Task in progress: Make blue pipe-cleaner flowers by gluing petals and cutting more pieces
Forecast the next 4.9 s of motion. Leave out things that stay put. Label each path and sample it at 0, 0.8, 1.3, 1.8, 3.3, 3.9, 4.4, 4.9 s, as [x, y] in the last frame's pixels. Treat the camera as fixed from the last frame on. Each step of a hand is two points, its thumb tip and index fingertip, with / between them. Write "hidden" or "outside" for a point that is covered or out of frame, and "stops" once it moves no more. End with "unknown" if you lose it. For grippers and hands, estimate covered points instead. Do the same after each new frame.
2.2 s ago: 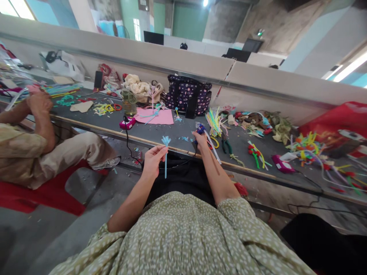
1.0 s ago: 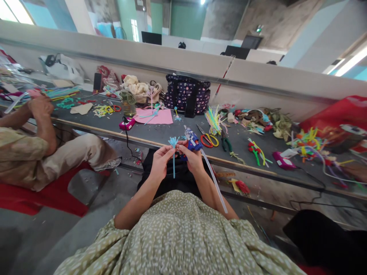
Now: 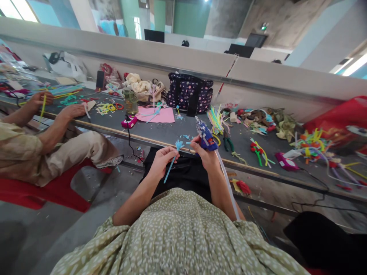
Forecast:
light blue pipe-cleaner flower: [176, 151] [178, 155] [178, 156] [178, 157] [171, 145] [180, 151] [182, 152] [176, 148]
blue hot glue gun: [205, 136] [198, 142] [196, 143] [196, 144] [209, 142] [201, 141] [201, 141] [207, 143]
left hand: [178, 152]/[177, 154] [180, 156]/[179, 158] [181, 158]/[180, 160] [181, 159]/[180, 160] [172, 146]/[173, 149] [181, 153]/[182, 155] [182, 153]/[183, 155] [177, 150]/[176, 150]
right hand: [191, 143]/[194, 143] [187, 151]/[191, 148] [188, 152]/[192, 149] [188, 151]/[191, 150] [199, 149]/[199, 148] [189, 149]/[194, 148] [190, 147]/[194, 147] [197, 150]/[197, 149]

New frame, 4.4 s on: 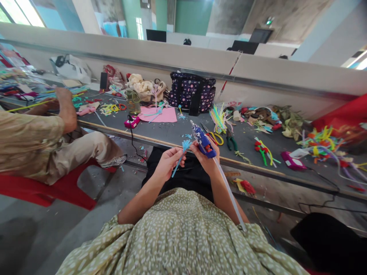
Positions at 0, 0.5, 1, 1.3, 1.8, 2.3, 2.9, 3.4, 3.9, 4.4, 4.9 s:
light blue pipe-cleaner flower: [183, 151] [178, 147] [175, 146] [176, 147] [177, 148] [177, 148] [178, 149] [177, 148] [171, 145] [166, 145] [165, 145]
blue hot glue gun: [202, 141] [209, 143] [197, 156] [194, 156] [193, 156] [194, 157] [194, 157] [194, 157] [193, 156] [202, 129] [195, 130]
left hand: [184, 152]/[185, 154] [179, 149]/[178, 150] [177, 147]/[175, 148] [178, 148]/[176, 150] [178, 148]/[177, 151] [179, 149]/[177, 151] [179, 149]/[178, 152] [179, 149]/[178, 151] [173, 147]/[172, 148] [167, 144]/[166, 147] [166, 144]/[166, 147]
right hand: [192, 146]/[196, 146] [199, 149]/[199, 149] [189, 163]/[189, 161] [187, 164]/[189, 165] [186, 164]/[187, 160] [186, 164]/[187, 159] [185, 165]/[186, 160] [185, 165]/[186, 160] [187, 162]/[191, 163] [197, 135]/[199, 133] [194, 134]/[197, 132]

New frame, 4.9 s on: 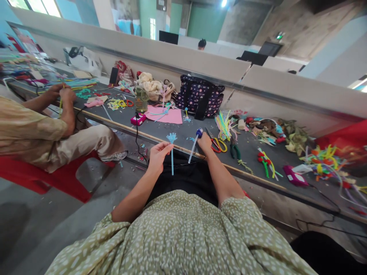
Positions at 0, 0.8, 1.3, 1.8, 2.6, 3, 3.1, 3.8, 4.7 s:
light blue pipe-cleaner flower: [172, 145] [173, 146] [174, 147] [175, 147] [175, 146] [176, 147] [176, 146] [191, 145] [190, 142]
blue hot glue gun: [200, 134] [203, 134] [202, 137] [200, 137] [196, 139] [206, 137] stops
left hand: [173, 145]/[172, 147] [175, 146]/[173, 148] [176, 147]/[175, 149] [177, 147]/[175, 150] [178, 147]/[175, 149] [178, 148]/[176, 150] [178, 147]/[175, 150] [194, 143]/[192, 143] [191, 141]/[191, 141]

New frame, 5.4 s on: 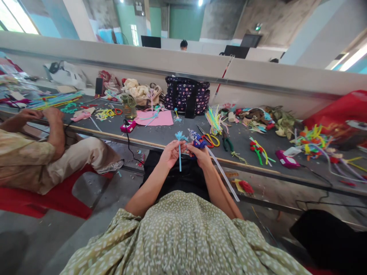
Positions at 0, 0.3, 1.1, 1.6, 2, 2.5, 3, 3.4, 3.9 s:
light blue pipe-cleaner flower: [179, 143] [182, 145] [183, 154] [183, 155] [184, 156] [185, 155] [182, 150] [178, 149] [177, 147]
blue hot glue gun: [198, 141] [200, 138] [201, 140] [200, 141] [199, 142] [206, 138] [212, 138] [206, 141] [194, 157]
left hand: [180, 143]/[178, 143] [182, 146]/[181, 147] [185, 153]/[184, 155] [186, 154]/[185, 156] [187, 156]/[187, 158] [187, 155]/[186, 157] [183, 150]/[183, 154] [179, 148]/[179, 151] [178, 146]/[178, 149]
right hand: [188, 145]/[190, 146] [190, 144]/[194, 144] [193, 148]/[197, 147] [191, 150]/[196, 148] [193, 150]/[195, 149] [196, 147]/[200, 145] [202, 143]/[202, 144] [197, 145]/[198, 146] [186, 164]/[189, 164]

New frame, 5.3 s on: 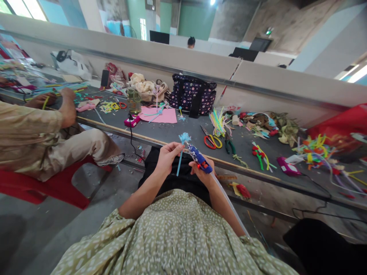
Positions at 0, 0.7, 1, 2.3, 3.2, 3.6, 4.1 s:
light blue pipe-cleaner flower: [183, 145] [183, 145] [179, 143] [172, 144] [182, 154] stops
blue hot glue gun: [198, 157] [197, 157] [201, 150] [200, 134] [197, 142] [197, 143] [192, 147]
left hand: [184, 146]/[184, 149] [183, 146]/[182, 149] [180, 144]/[179, 147] [173, 144]/[174, 146] [183, 153]/[182, 156] stops
right hand: [187, 163]/[191, 163] [187, 164]/[191, 163] [193, 156]/[196, 157] [193, 138]/[193, 139] [191, 150]/[193, 146] [195, 150]/[195, 147] [195, 152]/[193, 152]

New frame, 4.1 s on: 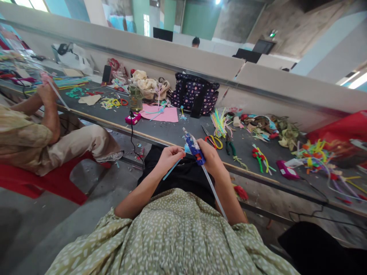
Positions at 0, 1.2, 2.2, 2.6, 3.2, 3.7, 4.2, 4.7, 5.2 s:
light blue pipe-cleaner flower: [183, 154] [184, 149] [189, 149] [184, 146] [181, 147] [175, 141] [172, 142] [174, 144] [176, 143]
blue hot glue gun: [194, 147] [212, 145] [199, 148] [217, 147] [214, 149] stops
left hand: [186, 154]/[184, 157] [186, 148]/[184, 153] [185, 152]/[184, 157] [184, 147]/[182, 152] [181, 148]/[179, 150] [177, 142]/[177, 147] [176, 140]/[177, 146] [177, 143]/[179, 146] [178, 144]/[180, 145]
right hand: [196, 152]/[195, 152] [199, 150]/[203, 148] [198, 154]/[199, 153] [203, 149]/[208, 149] [201, 153]/[206, 152] [200, 154]/[205, 153] [200, 153]/[204, 153] [199, 154]/[204, 154] [203, 151]/[203, 151]

